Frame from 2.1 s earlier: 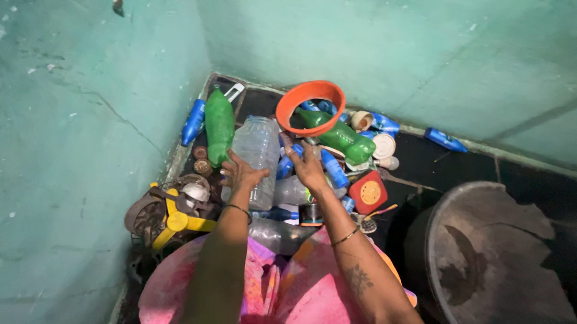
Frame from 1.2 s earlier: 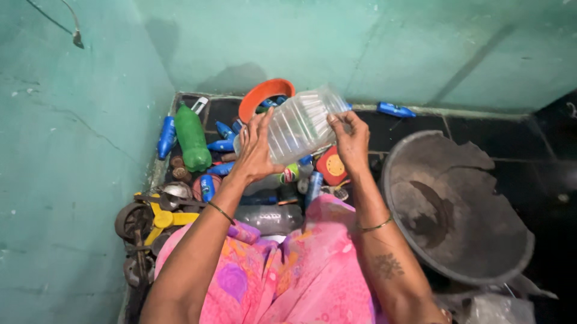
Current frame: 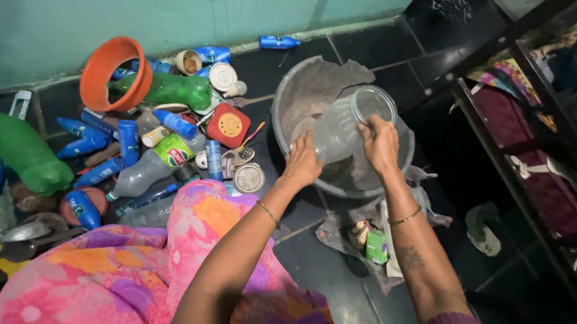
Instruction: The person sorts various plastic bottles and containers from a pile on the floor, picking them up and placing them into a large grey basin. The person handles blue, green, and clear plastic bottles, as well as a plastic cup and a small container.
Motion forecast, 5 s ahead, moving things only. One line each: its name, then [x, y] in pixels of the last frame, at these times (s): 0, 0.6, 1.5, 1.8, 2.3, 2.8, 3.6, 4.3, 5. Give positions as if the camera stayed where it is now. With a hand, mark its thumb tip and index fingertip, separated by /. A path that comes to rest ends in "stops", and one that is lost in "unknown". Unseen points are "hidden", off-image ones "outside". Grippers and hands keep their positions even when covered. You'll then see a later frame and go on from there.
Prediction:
large clear plastic jar: [347, 124] [329, 129] [331, 148] [330, 146] [333, 146] [339, 137] stops
left hand: [321, 162]/[308, 129] [302, 163]/[293, 133] [302, 165]/[291, 138] [301, 165]/[290, 137] [299, 163]/[287, 135] [275, 136]/[254, 107] [128, 121]/[95, 108] [129, 117]/[106, 107] [161, 133]/[151, 118]
right hand: [359, 127]/[365, 125] [339, 130]/[345, 130] [337, 152]/[343, 150] [336, 149]/[341, 147] [335, 152]/[345, 142] [319, 124]/[331, 107] [127, 122]/[129, 91] [154, 108]/[160, 89] [174, 111]/[179, 97]

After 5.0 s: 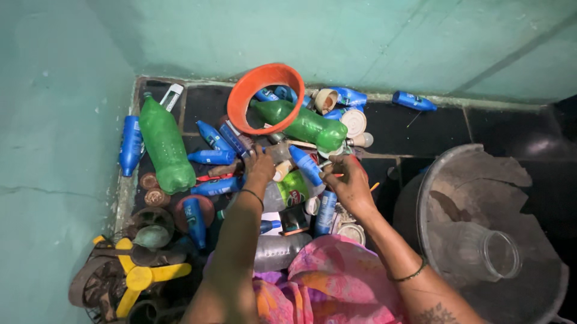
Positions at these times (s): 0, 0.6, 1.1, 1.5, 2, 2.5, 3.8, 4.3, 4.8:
tall blue plastic bottle: hidden hidden [270, 157] [302, 149] [358, 154] [463, 233] [470, 259] [442, 250] [443, 254]
left hand: [270, 165]/[266, 146] [268, 165]/[270, 155] [273, 168]/[269, 147] [293, 138]/[282, 122] [323, 135]/[328, 132] [401, 183]/[399, 187] [427, 254]/[413, 235] [438, 258]/[425, 240] [441, 258]/[428, 241]
right hand: [323, 176]/[330, 159] [323, 178]/[330, 161] [329, 177]/[337, 162] [343, 173]/[359, 159] [404, 160]/[416, 152] [522, 254]/[518, 229] [474, 252]/[486, 251] [450, 250]/[459, 246] [452, 255]/[457, 247]

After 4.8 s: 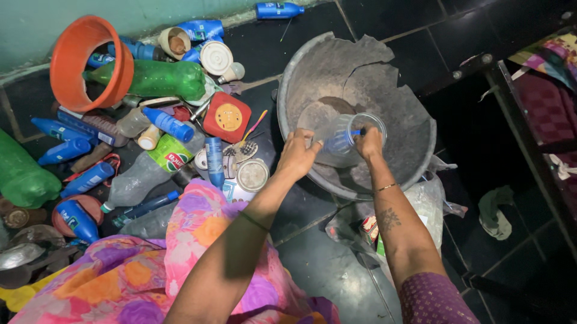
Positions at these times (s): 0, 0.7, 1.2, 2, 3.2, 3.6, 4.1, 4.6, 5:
blue plastic bottle: [87, 179] [87, 179] [87, 179] [87, 179] [111, 173] [128, 136] [222, 104] [386, 146] [407, 132]
left hand: [320, 143]/[309, 133] [322, 141]/[310, 130] [280, 108]/[256, 95] [173, 92]/[163, 91] [113, 157]/[115, 172] [143, 134]/[143, 136] [231, 127]/[222, 102] [357, 173]/[348, 147] [358, 170]/[353, 141]
right hand: [357, 137]/[359, 128] [367, 125]/[371, 121] [327, 99]/[331, 89] [190, 121]/[191, 113] [160, 140]/[157, 130] [164, 133]/[161, 123] [251, 123]/[256, 107] [378, 155]/[400, 137] [397, 136]/[421, 131]

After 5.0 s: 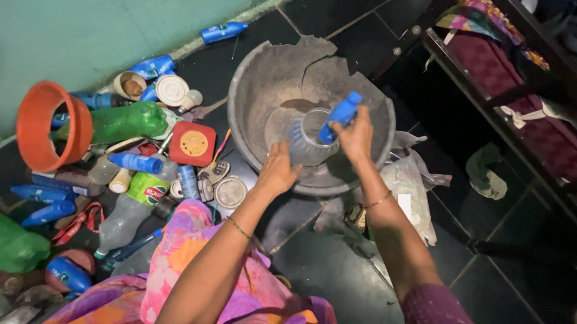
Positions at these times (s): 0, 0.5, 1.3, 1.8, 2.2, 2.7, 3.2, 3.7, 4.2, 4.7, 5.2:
blue plastic bottle: [340, 117] [318, 123] [308, 139] [312, 134] [315, 131] stops
torn light blue bottle: [188, 183] [188, 183] [188, 183] [188, 183] [188, 183] [188, 183] [209, 207] [205, 136] [250, 131] [322, 136] [286, 146]
left hand: [300, 165]/[288, 139] [290, 164]/[277, 137] [285, 163]/[273, 143] [269, 153]/[263, 137] [156, 122]/[157, 115] [145, 141]/[137, 135] [149, 140]/[141, 133] [148, 132]/[143, 126] [207, 151]/[198, 137] [242, 161]/[232, 143] [245, 170]/[235, 154]
right hand: [331, 123]/[353, 113] [314, 128]/[332, 109] [320, 119]/[325, 113] [276, 105]/[283, 93] [215, 130]/[213, 119] [198, 197]/[188, 189] [200, 202]/[199, 197] [206, 129]/[205, 121] [265, 133]/[262, 120] [337, 145]/[349, 130] [323, 148]/[331, 137]

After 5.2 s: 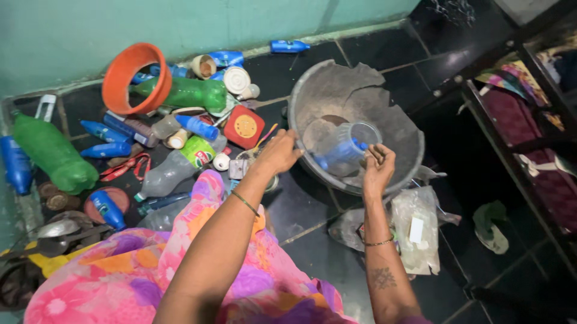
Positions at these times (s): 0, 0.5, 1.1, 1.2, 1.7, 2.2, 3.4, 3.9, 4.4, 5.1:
blue plastic bottle: [197, 127] [197, 127] [197, 127] [197, 127] [196, 118] [205, 125] [261, 126] [299, 141] [398, 136] [348, 147]
left hand: [301, 152]/[295, 137] [300, 144]/[294, 130] [186, 120]/[185, 116] [183, 129]/[184, 129] [198, 141]/[199, 139] [197, 136]/[198, 135] [257, 136]/[255, 120] [292, 149]/[292, 124] [285, 149]/[283, 136] [280, 145]/[278, 138]
right hand: [369, 154]/[378, 146] [323, 141]/[328, 131] [246, 129]/[245, 118] [237, 131]/[236, 119] [209, 130]/[212, 113] [216, 138]/[221, 122] [254, 150]/[262, 128] [297, 138]/[313, 121] [393, 132]/[434, 122] [367, 131]/[385, 119]

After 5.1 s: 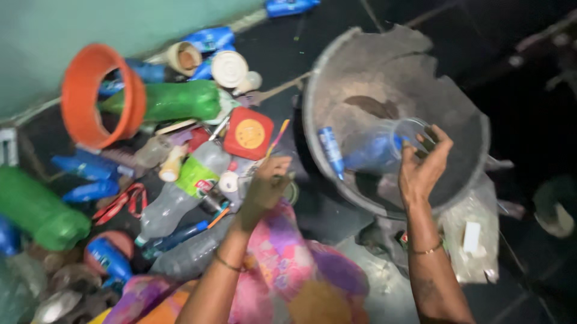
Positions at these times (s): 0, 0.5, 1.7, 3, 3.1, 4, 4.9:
blue plastic bottle: [90, 191] [90, 191] [119, 173] [239, 205] [279, 224] [462, 173] [389, 160]
left hand: [293, 175]/[289, 165] [209, 193]/[208, 171] [105, 172]/[103, 166] [227, 219]/[234, 193] [273, 241]/[287, 213] [368, 180]/[349, 163] [383, 170]/[364, 150]
right hand: [407, 144]/[434, 127] [283, 136]/[294, 111] [148, 164]/[139, 143] [243, 222]/[241, 175] [273, 232]/[280, 190] [450, 165]/[483, 156] [405, 138]/[429, 126]

